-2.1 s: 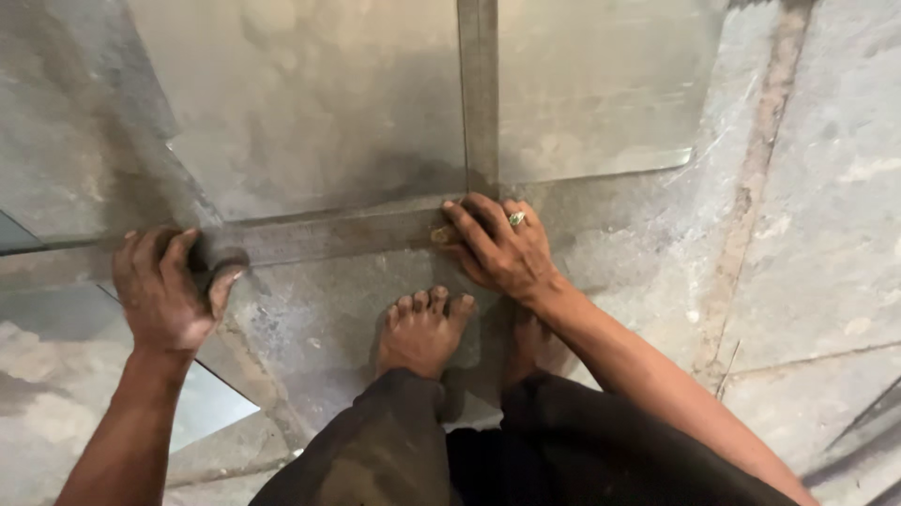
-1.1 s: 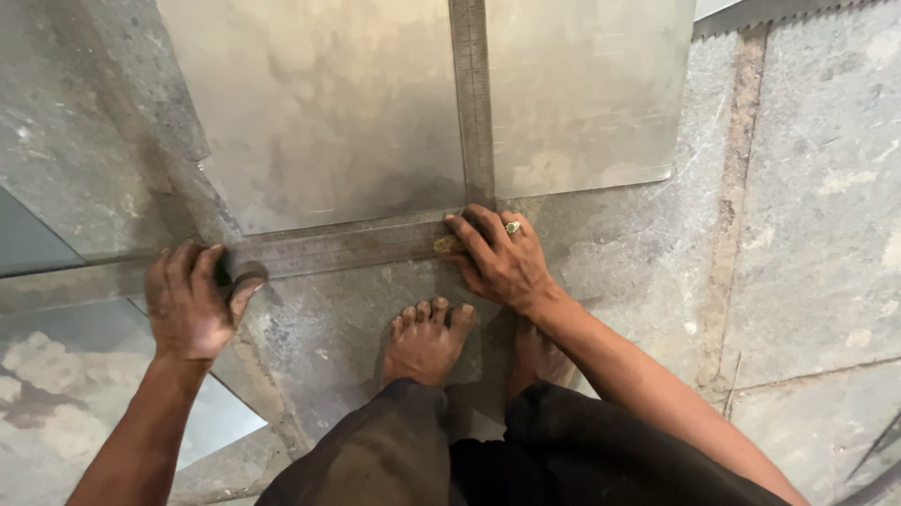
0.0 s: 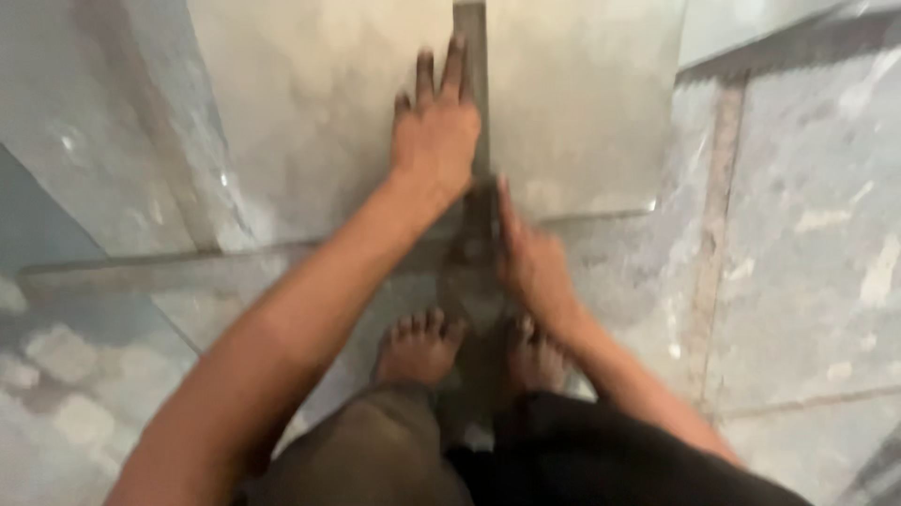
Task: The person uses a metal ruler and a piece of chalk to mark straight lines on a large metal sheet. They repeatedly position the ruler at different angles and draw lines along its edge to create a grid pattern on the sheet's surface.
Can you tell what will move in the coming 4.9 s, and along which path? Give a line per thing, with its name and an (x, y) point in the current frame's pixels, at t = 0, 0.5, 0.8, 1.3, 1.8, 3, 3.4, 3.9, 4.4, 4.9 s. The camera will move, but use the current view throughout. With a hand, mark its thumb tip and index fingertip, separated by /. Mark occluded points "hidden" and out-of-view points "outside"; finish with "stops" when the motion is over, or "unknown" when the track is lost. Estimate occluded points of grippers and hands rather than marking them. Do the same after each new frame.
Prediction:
L-shaped metal ruler: (275, 267) (340, 266) (347, 278) (345, 273) (342, 278) (382, 286) (390, 292) (394, 279) (394, 285) (349, 273)
small yellowish marking chalk: (500, 218) (446, 276) (455, 290) (454, 286) (492, 257) (498, 286) (497, 290) (503, 278) (506, 282) (602, 231)
left hand: (455, 164)/(461, 67) (278, 301)/(243, 261) (279, 302)/(245, 268) (279, 300)/(245, 267) (317, 295)/(287, 248) (321, 313)/(299, 277) (329, 315)/(305, 284) (332, 306)/(308, 274) (358, 309)/(337, 264) (555, 210)/(561, 83)
right hand: (512, 233)/(511, 163) (453, 288)/(451, 244) (462, 288)/(460, 247) (463, 290)/(463, 247) (488, 263)/(501, 217) (501, 294)/(508, 256) (507, 296)/(514, 260) (511, 285)/(520, 249) (515, 291)/(524, 255) (600, 232)/(612, 194)

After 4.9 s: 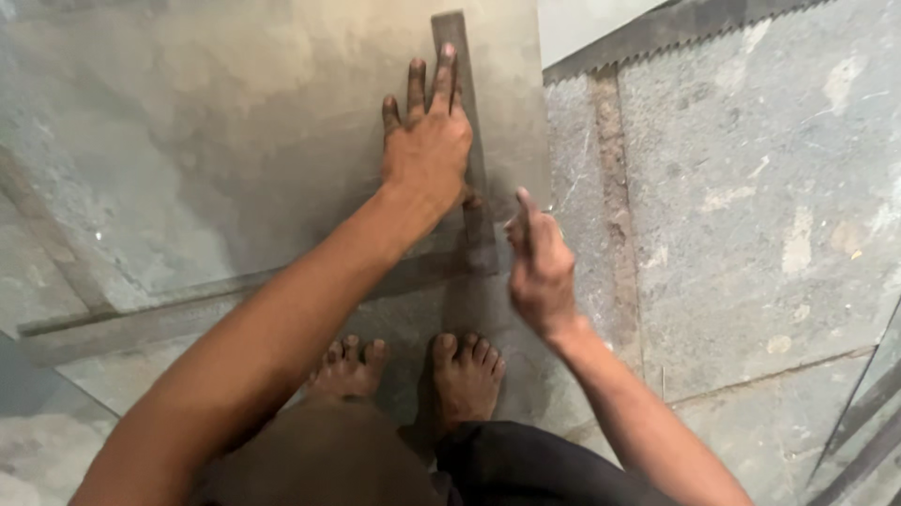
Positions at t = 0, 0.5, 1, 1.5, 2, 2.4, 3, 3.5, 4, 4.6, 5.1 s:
L-shaped metal ruler: (253, 308) (255, 316) (329, 297) (335, 303) (333, 300) (331, 292) (254, 290) (343, 272) (432, 255) (479, 316) (476, 401)
small yellowish marking chalk: (515, 225) (504, 197) (446, 277) (442, 283) (442, 283) (448, 271) (452, 270) (455, 270) hidden hidden (595, 433)
long narrow metal sheet: (35, 429) (35, 429) (35, 429) (35, 429) (35, 429) (35, 429) (35, 429) (35, 429) outside outside (134, 97)
left hand: (471, 206)/(451, 72) (466, 203)/(446, 98) (269, 326)/(236, 296) (282, 339)/(242, 310) (278, 339)/(240, 310) (281, 330)/(238, 292) (496, 186)/(490, 63) (166, 259)/(102, 247) (119, 400)/(20, 459) outside outside
right hand: (518, 224)/(514, 186) (511, 228)/(512, 171) (454, 287)/(455, 250) (458, 290)/(454, 252) (455, 287)/(456, 251) (461, 278)/(461, 239) (539, 165)/(549, 92) (502, 278)/(483, 243) (561, 208)/(555, 174) (592, 257)/(586, 220) (596, 421)/(596, 387)

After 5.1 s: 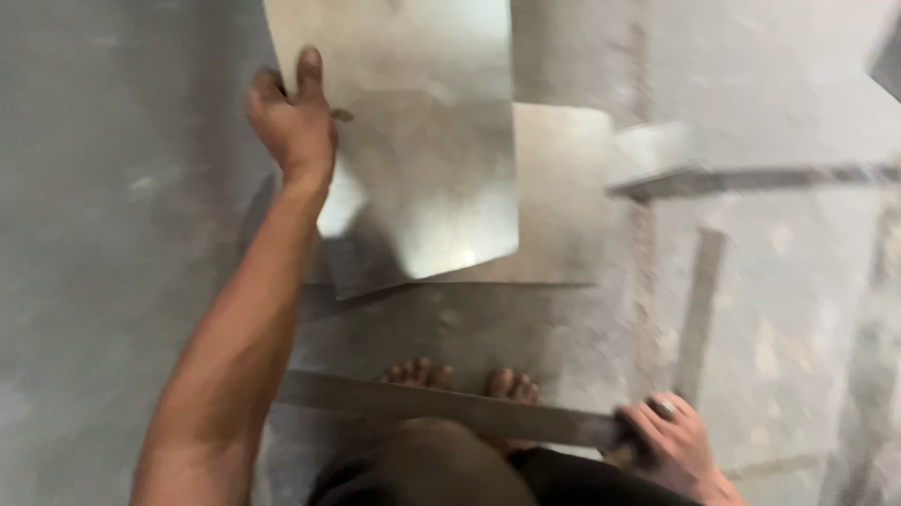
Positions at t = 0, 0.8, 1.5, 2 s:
L-shaped metal ruler: (514, 419) (488, 236) (495, 231) (497, 231)
small yellowish marking chalk: (622, 453) (606, 274) (581, 294) (558, 252)
long narrow metal sheet: (408, 112) (496, 176) stops
left hand: (311, 48)/(284, 72) (466, 251)/(459, 223) stops
right hand: (622, 446)/(625, 406) (597, 284)/(605, 255) (572, 294)/(579, 274) (556, 256)/(564, 242)

